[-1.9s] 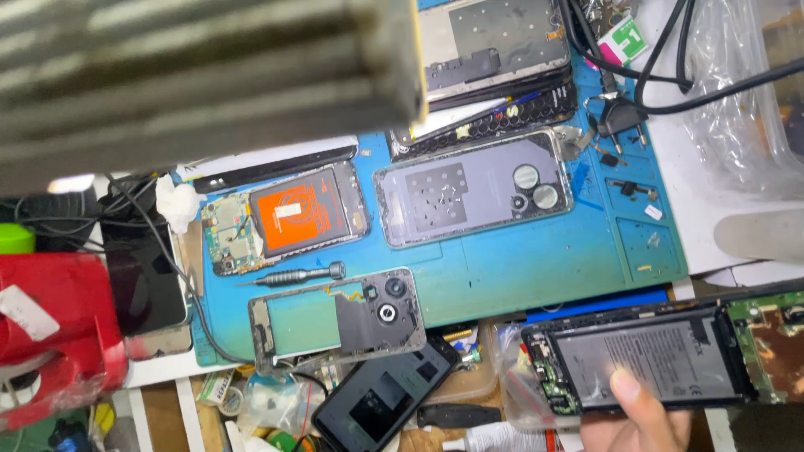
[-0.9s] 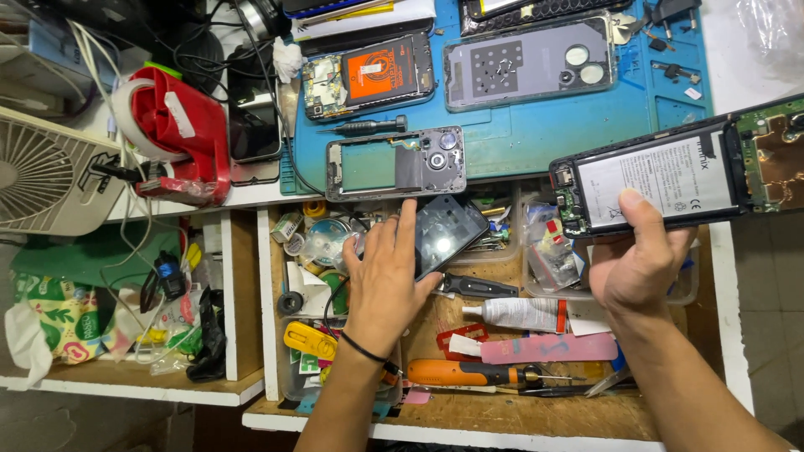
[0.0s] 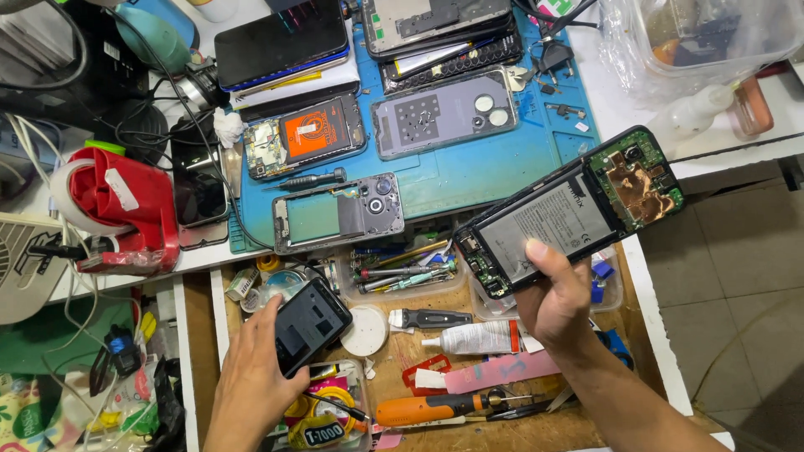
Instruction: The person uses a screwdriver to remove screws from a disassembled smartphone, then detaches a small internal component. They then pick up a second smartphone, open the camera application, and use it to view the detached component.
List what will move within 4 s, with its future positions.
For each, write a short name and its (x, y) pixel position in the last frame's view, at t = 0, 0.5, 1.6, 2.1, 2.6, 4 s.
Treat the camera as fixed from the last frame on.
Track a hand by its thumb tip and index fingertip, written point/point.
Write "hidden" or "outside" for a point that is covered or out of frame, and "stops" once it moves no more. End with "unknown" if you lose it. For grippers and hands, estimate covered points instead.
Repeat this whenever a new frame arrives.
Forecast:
opened smartphone with white battery: (568, 213) (559, 217) (594, 195) (592, 193) (590, 190) (539, 220)
small green circuit board: (480, 266) (479, 270) (499, 239) (498, 235) (496, 233) (498, 274)
left hand: (309, 371)/(277, 297) (322, 349)/(295, 291) (468, 386)/(478, 383) (469, 420)/(455, 422) (408, 339)/(421, 332) (414, 425)/(409, 414)
right hand: (530, 249)/(515, 244) (527, 250)/(531, 210) (548, 229)/(569, 187) (550, 224)/(563, 198) (547, 222)/(567, 186) (537, 237)/(513, 235)

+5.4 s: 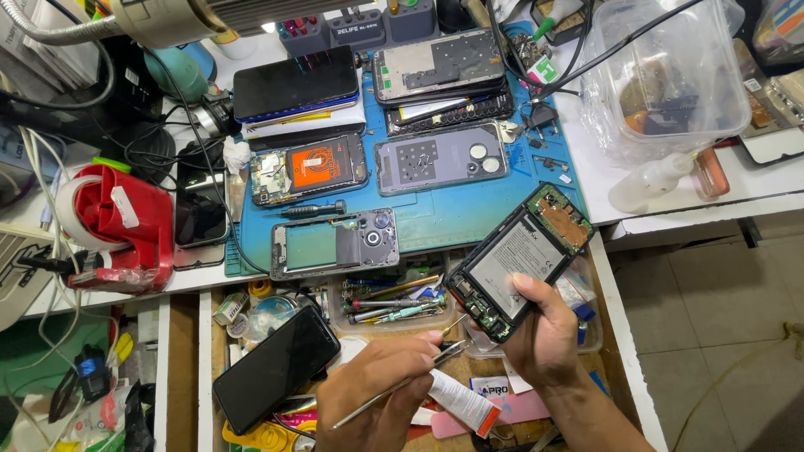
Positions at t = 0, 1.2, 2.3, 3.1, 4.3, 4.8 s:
opened smartphone with white battery: (520, 260) (519, 266) (514, 265) (518, 264) (505, 255) (501, 257)
thin metal pry tool: (396, 387) (399, 347) (408, 345) (412, 359) (431, 373) (438, 349)
small green circuit board: (480, 311) (467, 319) (463, 315) (452, 314) (451, 308) (443, 307)
left hand: (426, 375)/(432, 363) (417, 332)/(426, 332) (428, 336)/(433, 330) (441, 350)/(438, 336) (451, 350)/(453, 338) (431, 345)/(457, 327)
right hand: (517, 276)/(486, 268) (510, 290)/(514, 252) (500, 284)/(505, 249) (492, 295)/(490, 319) (484, 279)/(477, 248) (479, 283)/(468, 263)

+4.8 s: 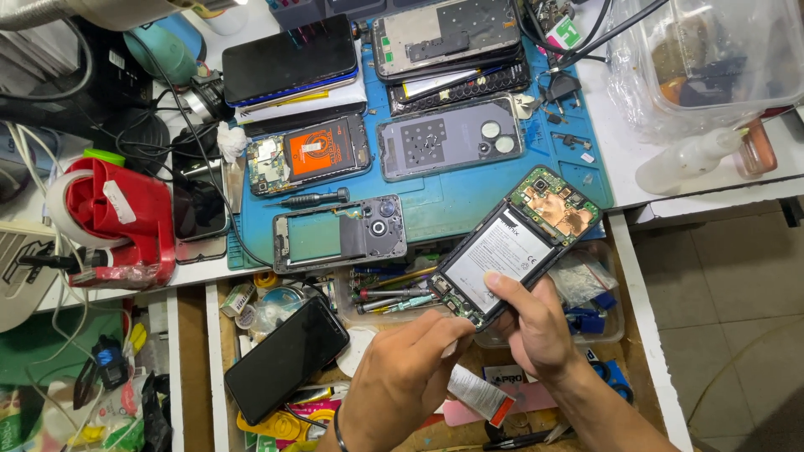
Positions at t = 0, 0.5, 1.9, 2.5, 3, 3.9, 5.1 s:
thin metal pry tool: (448, 350) (431, 361) (456, 344) (421, 359) (430, 355) (423, 366) (456, 362)
small green circuit board: (454, 300) (461, 301) (462, 301) (480, 302) (478, 306) (479, 308) (472, 302)
left hand: (441, 345)/(469, 328) (459, 344)/(463, 333) (474, 337)/(476, 329) (442, 349)/(450, 336) (456, 344)/(461, 331) (448, 349)/(455, 336) (448, 338)/(456, 338)
right hand: (491, 275)/(479, 253) (496, 272)/(480, 259) (502, 273)/(494, 235) (515, 269)/(501, 241) (515, 272)/(502, 240) (515, 273)/(504, 238) (513, 272)/(509, 229)

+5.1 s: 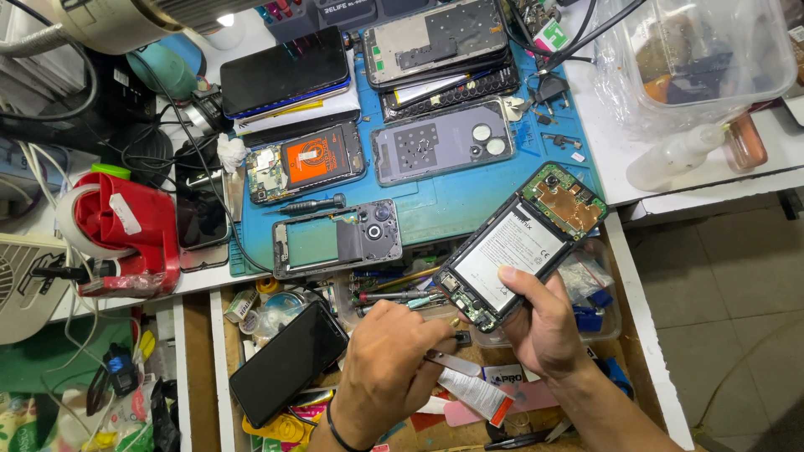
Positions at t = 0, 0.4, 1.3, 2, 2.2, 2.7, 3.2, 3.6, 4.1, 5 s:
opened smartphone with white battery: (521, 246) (527, 246) (529, 248) (527, 247) (529, 248) (515, 250) (509, 230) (514, 236) (514, 239) (515, 209)
thin metal pry tool: (447, 362) (460, 348) (462, 363) (437, 334) (415, 328) (363, 312) (317, 303) (296, 309) (303, 311) (319, 311)
small green circuit board: (466, 303) (458, 301) (458, 300) (449, 290) (435, 290) (398, 276) (357, 275) (332, 279) (340, 282) (356, 282)
left hand: (439, 338)/(447, 338) (484, 333)/(464, 320) (471, 326)/(463, 307) (441, 298)/(448, 293) (438, 296)/(436, 288) (402, 289)/(403, 296) (360, 289)/(369, 300) (336, 293)/(341, 306) (345, 296)/(354, 307) (361, 295)/(368, 310)
right hand: (505, 272)/(501, 229) (498, 274)/(490, 245) (495, 276)/(484, 254) (496, 276)/(488, 247) (497, 276)/(490, 241) (504, 266)/(478, 250) (504, 248)/(498, 263) (519, 253)/(507, 260) (525, 252)/(491, 250) (514, 225)/(519, 224)

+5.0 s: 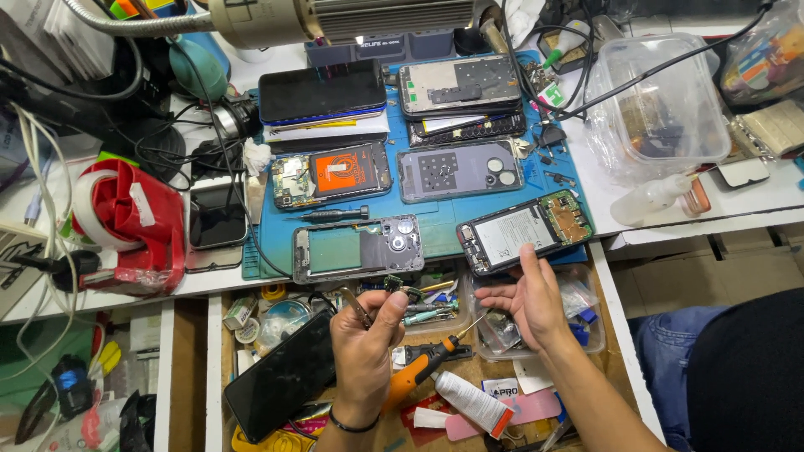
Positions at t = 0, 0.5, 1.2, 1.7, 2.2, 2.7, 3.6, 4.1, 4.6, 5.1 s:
thin metal pry tool: (358, 310) (364, 318) (420, 340) (427, 332) (451, 363) (413, 330) (426, 338) (427, 342) (410, 329) (409, 327)
small green circuit board: (396, 284) (401, 290) (483, 306) (472, 313) (477, 322) (468, 319) (468, 318) (466, 317) (466, 314) (464, 323)
left hand: (401, 297)/(405, 311) (406, 303)/(410, 305) (453, 328)/(458, 309) (464, 321)/(470, 327) (470, 330)/(469, 314) (459, 324)/(463, 323) (463, 323)/(461, 317) (460, 323)/(457, 312) (448, 316)/(457, 321) (452, 321)/(461, 326)
right hand: (527, 246)/(520, 249) (537, 267)/(511, 314) (490, 287)/(487, 313) (488, 308)/(470, 322) (487, 310)/(490, 340) (482, 317)/(477, 336) (475, 322)/(466, 333) (474, 324)/(465, 328) (480, 311)/(468, 297) (483, 307)/(467, 297)

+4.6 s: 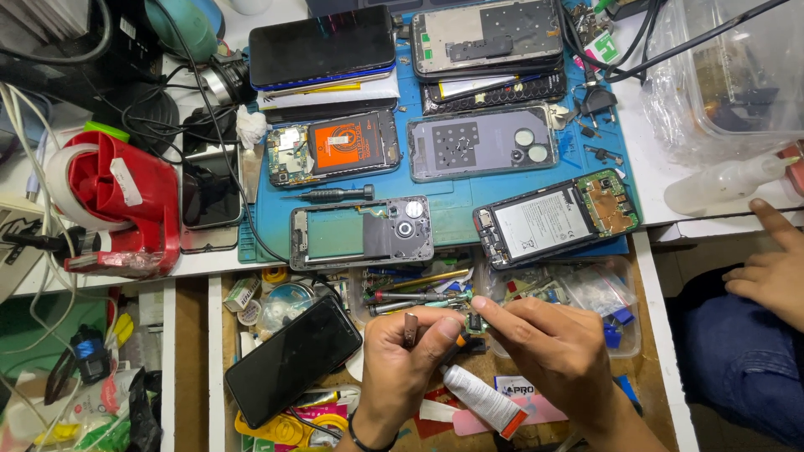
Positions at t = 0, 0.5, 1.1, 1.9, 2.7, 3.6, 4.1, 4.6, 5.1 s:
thin metal pry tool: (411, 331) (410, 329) (408, 330) (412, 312) (416, 336) (412, 364) (415, 371) (413, 326) (410, 318)
left hand: (454, 320)/(465, 324) (458, 326)/(469, 330) (452, 319)/(463, 318) (457, 321)/(466, 336) (470, 335)/(469, 319) (465, 339)/(461, 330) (463, 344)/(458, 333) (460, 330)/(463, 335) (449, 318)/(452, 323)
right hand: (492, 318)/(478, 303) (495, 314)/(476, 303) (480, 345)/(467, 365) (482, 340)/(477, 365) (480, 341)/(476, 340) (481, 337)/(470, 325) (483, 341)/(470, 327) (484, 325)/(472, 299) (489, 323)/(478, 277)

